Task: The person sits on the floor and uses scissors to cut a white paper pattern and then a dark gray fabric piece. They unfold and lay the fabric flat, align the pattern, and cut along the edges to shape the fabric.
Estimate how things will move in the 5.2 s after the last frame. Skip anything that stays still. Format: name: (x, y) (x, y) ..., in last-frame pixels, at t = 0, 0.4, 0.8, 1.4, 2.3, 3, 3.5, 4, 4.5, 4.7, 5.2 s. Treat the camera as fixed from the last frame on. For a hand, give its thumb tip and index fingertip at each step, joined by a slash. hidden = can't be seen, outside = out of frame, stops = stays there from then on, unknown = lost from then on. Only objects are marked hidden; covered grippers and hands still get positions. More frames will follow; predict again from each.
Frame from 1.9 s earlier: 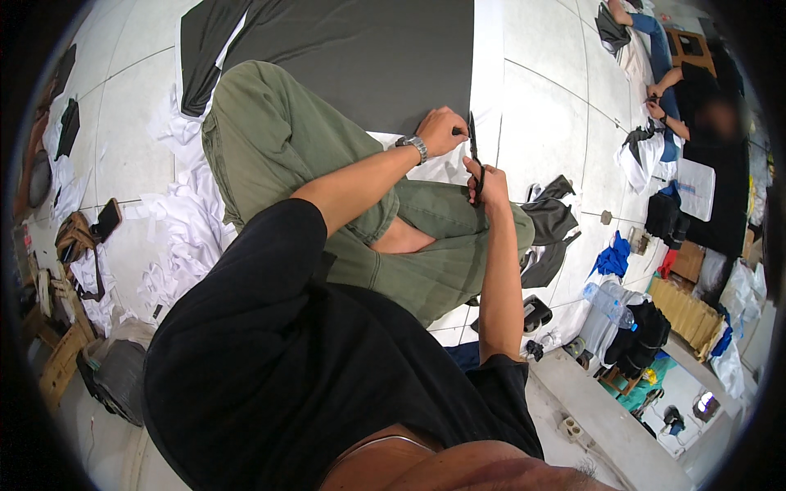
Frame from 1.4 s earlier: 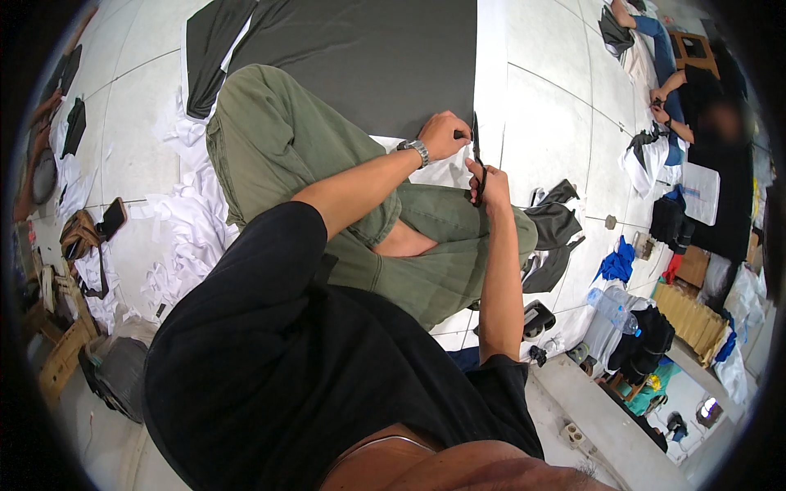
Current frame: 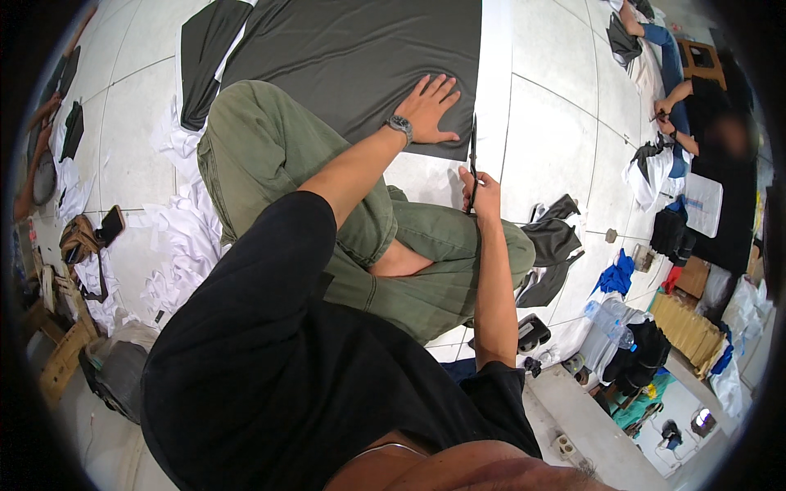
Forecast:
black scissors: (474, 164) (472, 161) (473, 157) (474, 152) (476, 143) (477, 132) (477, 125) (477, 126) (478, 125) stops
right hand: (460, 169)/(465, 179) (458, 166)/(464, 176) (459, 161)/(464, 171) (461, 157)/(466, 167) (464, 148)/(469, 158) (464, 137)/(470, 149) (464, 128)/(468, 139) stops

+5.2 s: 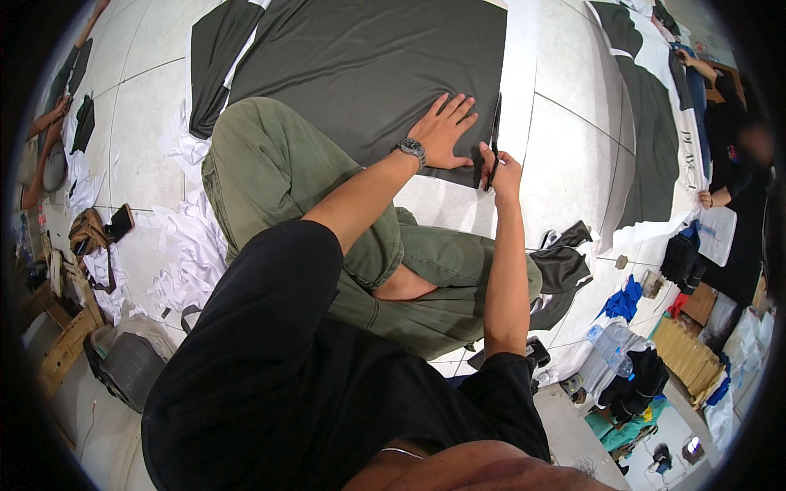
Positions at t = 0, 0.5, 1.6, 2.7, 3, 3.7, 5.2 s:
black scissors: (495, 140) (496, 135) (498, 119) (501, 100) (502, 96) (505, 82) (508, 63)
right hand: (482, 144)/(486, 157) (483, 137)/(489, 153) (487, 122)/(490, 136) (490, 103)/(496, 119) (490, 98)/(494, 113) (494, 82)/(502, 101) (497, 64)/(504, 82)

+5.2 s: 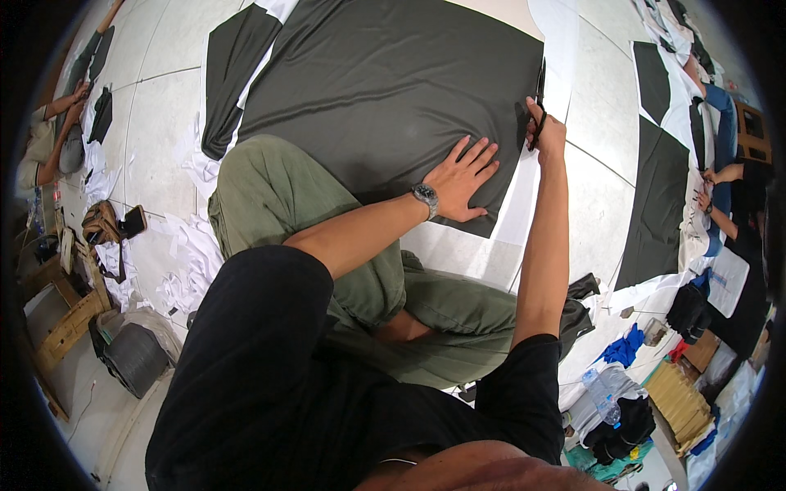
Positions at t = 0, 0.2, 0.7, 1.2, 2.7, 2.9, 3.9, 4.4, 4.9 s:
black scissors: (539, 102) (540, 98) (541, 91) (542, 86) (544, 73) (544, 70) (493, 224) (465, 204) (485, 226)
right hand: (527, 102)/(532, 122) (526, 97)/(532, 117) (528, 90)/(536, 108) (529, 84)/(533, 103) (530, 70)/(537, 87) (529, 66)/(537, 84) (468, 239)/(477, 230) (467, 236)/(477, 231) (475, 237)/(473, 240)

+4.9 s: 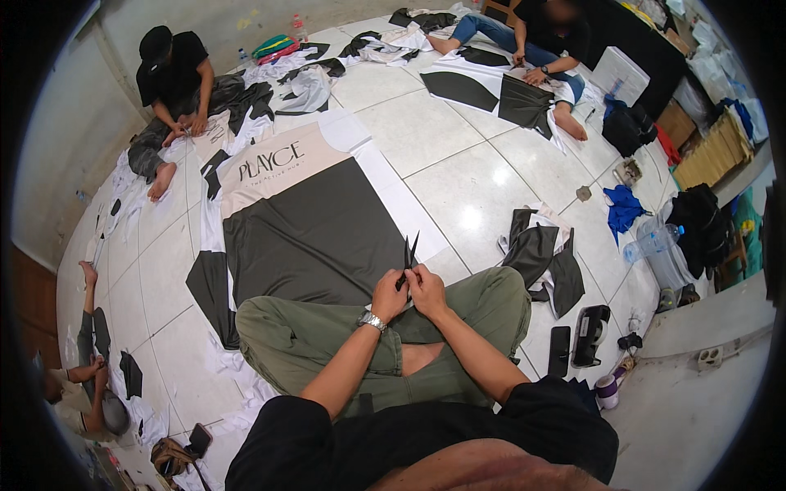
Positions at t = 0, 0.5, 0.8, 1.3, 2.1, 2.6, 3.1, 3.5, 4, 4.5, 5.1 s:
black scissors: (409, 261) (410, 263) (412, 263) (413, 263) (421, 262) (422, 263) (394, 257) (394, 258) (412, 248) (425, 245) (443, 243)
dark gray and cream printed fabric: (301, 209) (301, 209) (301, 209) (301, 209) (301, 209) (301, 209) (301, 209) (301, 209) (301, 209) (303, 242) (305, 238)
left hand: (408, 281)/(406, 274) (411, 283)/(409, 277) (412, 283)/(410, 276) (414, 283)/(413, 280) (415, 277)/(418, 266) (416, 278)/(418, 264) (403, 263)/(405, 269) (400, 263)/(402, 268) (397, 253)/(389, 245) (386, 284)/(372, 288) (435, 269)/(437, 267)
right hand: (408, 271)/(414, 276) (411, 272)/(417, 279) (413, 271)/(418, 281) (416, 269)/(420, 280) (426, 263)/(424, 275) (427, 263)/(426, 274) (409, 280)/(413, 263) (401, 293)/(405, 265) (403, 270)/(409, 263) (421, 252)/(419, 260) (436, 254)/(435, 255)

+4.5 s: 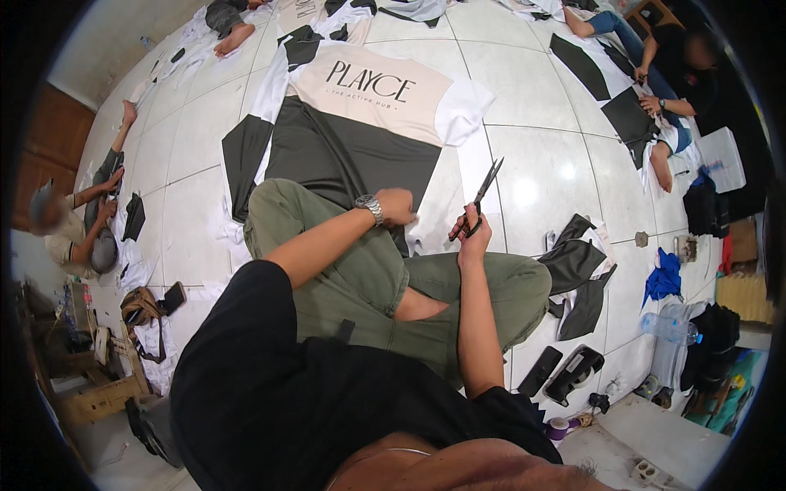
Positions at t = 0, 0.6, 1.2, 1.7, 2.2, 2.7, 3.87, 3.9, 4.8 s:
black scissors: (478, 200) (497, 207) (463, 207) (452, 219) (457, 213) (456, 207) stops
dark gray and cream printed fabric: (356, 141) (362, 136) (346, 137) (341, 146) (338, 143) hidden hidden hidden hidden
left hand: (421, 218)/(406, 216) (475, 228)/(477, 227) (427, 190)/(427, 147) (429, 195)/(425, 144) (426, 193)/(414, 140) unknown
right hand: (471, 205)/(465, 212) (485, 215)/(483, 215) (472, 198)/(455, 214) (448, 224)/(450, 240) (454, 220)/(461, 231) (453, 218)/(461, 224) (451, 225)/(462, 229) (451, 226)/(463, 230) (445, 223)/(458, 226)

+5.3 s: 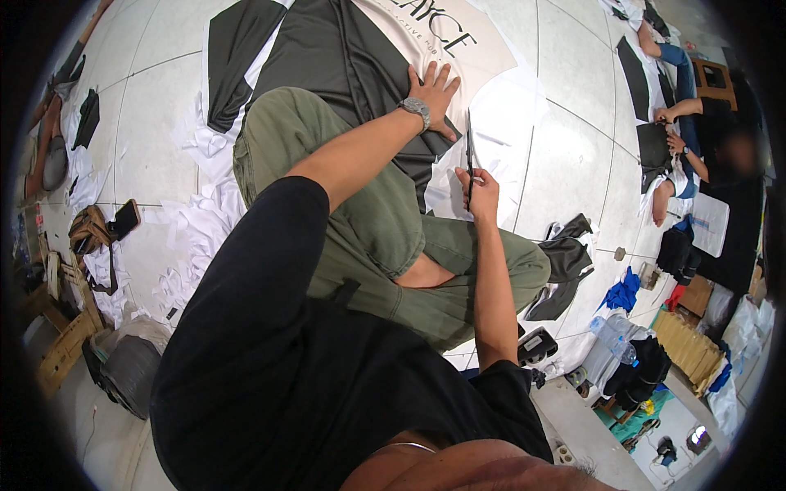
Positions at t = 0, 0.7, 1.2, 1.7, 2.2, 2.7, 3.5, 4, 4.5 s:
black scissors: (469, 160) (462, 154) (462, 147) (461, 141) (459, 137) (456, 133) (460, 122) (459, 118) (459, 113)
dark gray and cream printed fabric: (377, 64) (377, 63) (376, 63) (375, 58) (375, 54) (379, 48) hidden hidden (377, 48)
right hand: (458, 169)/(465, 178) (449, 160)/(454, 170) (449, 151)/(451, 162) (448, 144)/(450, 155) (446, 138)/(448, 152) (443, 130)/(444, 147) (448, 119)/(447, 134) (449, 112)/(448, 129) (449, 106)/(447, 122)

